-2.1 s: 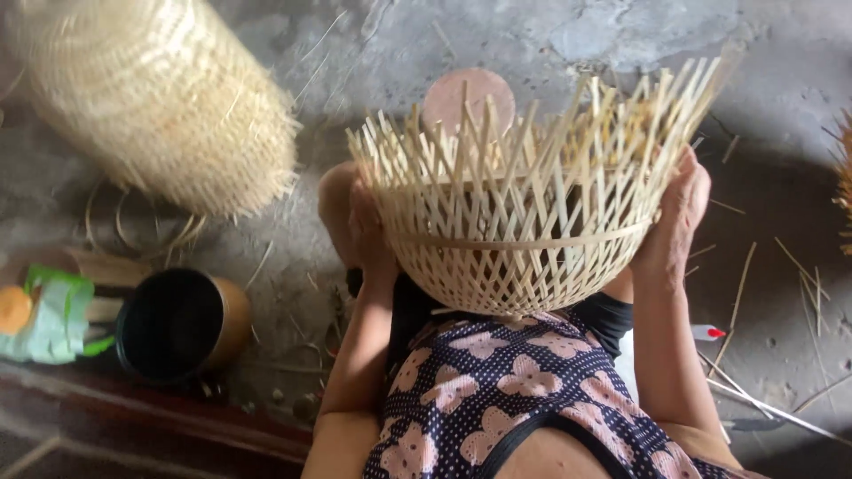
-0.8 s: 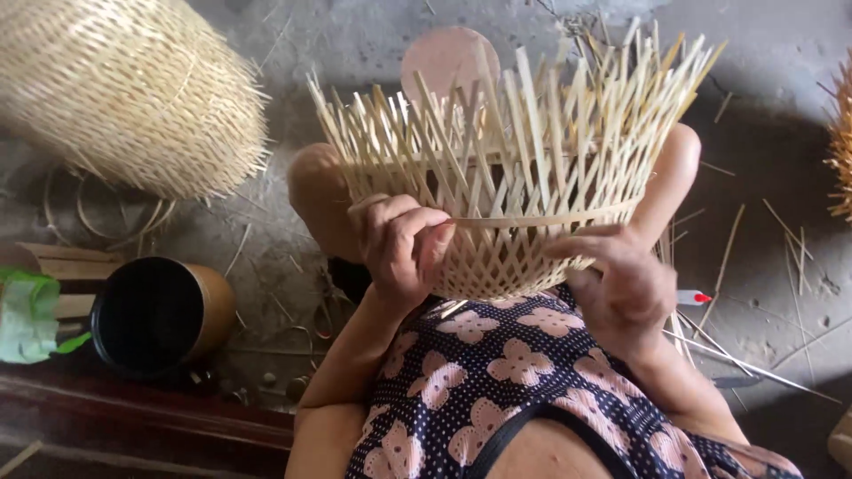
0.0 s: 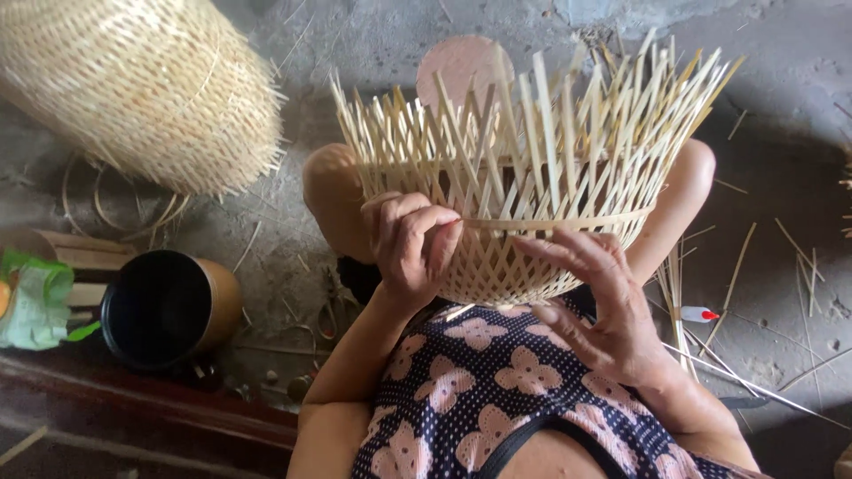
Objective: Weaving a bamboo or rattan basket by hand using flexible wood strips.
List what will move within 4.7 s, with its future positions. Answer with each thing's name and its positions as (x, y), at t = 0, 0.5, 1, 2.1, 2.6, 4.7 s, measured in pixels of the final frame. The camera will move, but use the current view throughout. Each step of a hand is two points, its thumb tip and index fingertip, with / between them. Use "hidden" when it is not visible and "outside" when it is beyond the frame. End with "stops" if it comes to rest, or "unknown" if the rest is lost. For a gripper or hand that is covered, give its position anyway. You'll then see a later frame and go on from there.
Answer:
unfinished open-weave bamboo basket: (513, 189) (512, 190) (507, 188) (509, 198) (499, 193) (477, 196)
left hand: (460, 218)/(446, 212) (458, 218)/(444, 214) (454, 219)/(440, 217) (470, 263)/(460, 253) (470, 258)/(466, 250) (446, 421)/(441, 400)
right hand: (536, 304)/(561, 221) (556, 313)/(585, 218) (552, 307)/(576, 229) (579, 213)/(584, 206) (647, 190)/(649, 186) (634, 292)/(641, 290)

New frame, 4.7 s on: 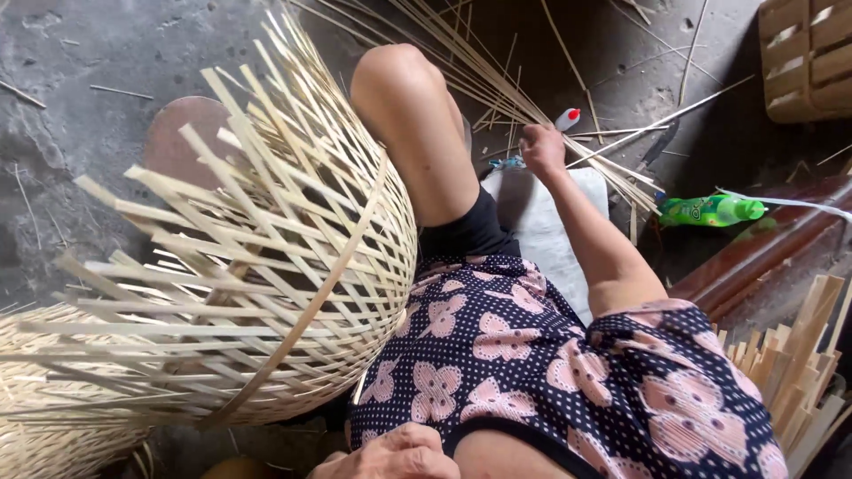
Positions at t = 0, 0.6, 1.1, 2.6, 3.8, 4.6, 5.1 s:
unfinished open-weave bamboo basket: (260, 266) (260, 266) (260, 266) (260, 266) (297, 272) (283, 283) (289, 283)
long thin bamboo strip: hidden hidden (504, 91) (478, 43) (290, 456) (347, 407) outside
left hand: (423, 455)/(402, 451) outside/(457, 474) outside/(474, 473) outside (282, 464)/(314, 436) (240, 454)/(242, 439) (253, 463)/(236, 478)
right hand: (523, 139)/(527, 130) (533, 156)/(536, 141) (529, 129)/(535, 126) (520, 96)/(512, 110) (290, 341)/(248, 329) (193, 390)/(206, 351) (192, 418)/(180, 381)

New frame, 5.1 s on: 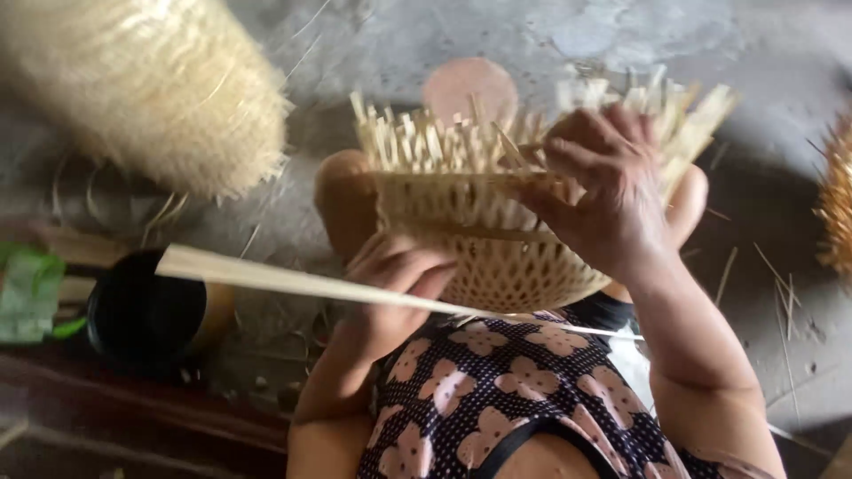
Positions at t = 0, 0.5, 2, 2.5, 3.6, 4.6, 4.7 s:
unfinished open-weave bamboo basket: (503, 206) (516, 200) (522, 210) (520, 212) (515, 216) (502, 216) (500, 218)
left hand: (450, 263)/(443, 258) (287, 282)/(280, 272) (515, 177)/(524, 174) (529, 186)/(532, 193) (550, 203)/(550, 205) (538, 193)/(551, 170) (541, 194)/(553, 149)
right hand: (506, 196)/(528, 172) (497, 194)/(539, 185) (557, 191)/(566, 148) (563, 166)/(566, 151) (599, 167)/(602, 148) (555, 199)/(571, 186) (564, 205)/(580, 197)

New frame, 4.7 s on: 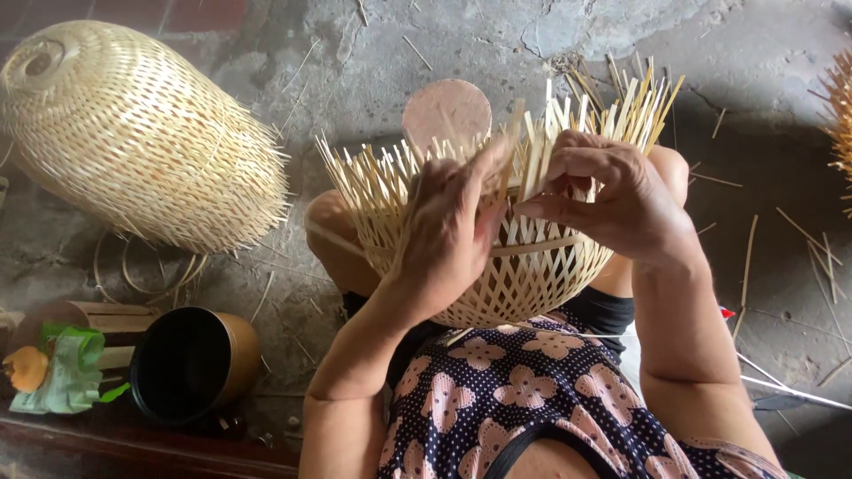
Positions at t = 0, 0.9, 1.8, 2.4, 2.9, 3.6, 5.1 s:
unfinished open-weave bamboo basket: (486, 224) (490, 216) (492, 215) (496, 212) (497, 210) (494, 210) (476, 209)
left hand: (502, 199)/(496, 157) (528, 195)/(535, 184) (532, 196)/(538, 186) (529, 188)/(522, 167) (534, 196)/(529, 142) (528, 194)/(542, 156) (516, 197)/(530, 160)
right hand: (523, 207)/(538, 197) (563, 172)/(565, 145) (555, 179)/(554, 154) (575, 234)/(578, 193) (554, 206)/(560, 184) (588, 255)/(600, 199) unknown

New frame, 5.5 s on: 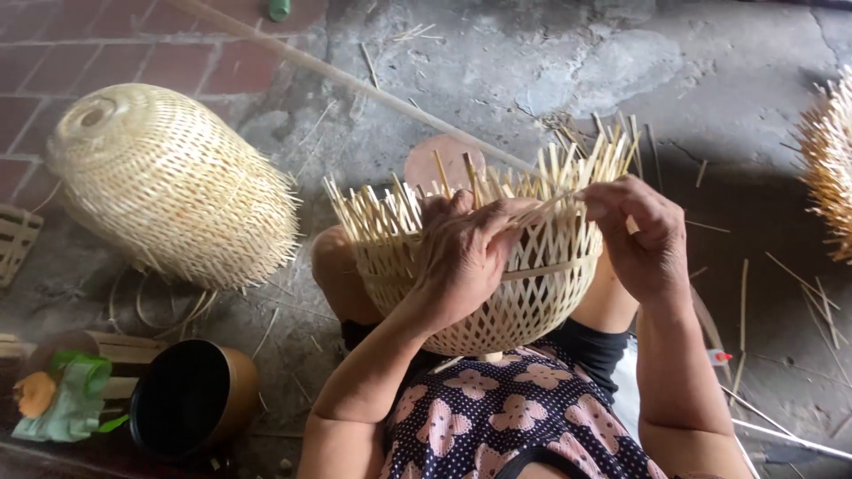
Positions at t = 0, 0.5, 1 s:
long thin bamboo strip: (532, 170) (548, 173) (527, 207)
left hand: (516, 227)/(530, 203) (522, 227)/(539, 201) (511, 231)/(497, 182)

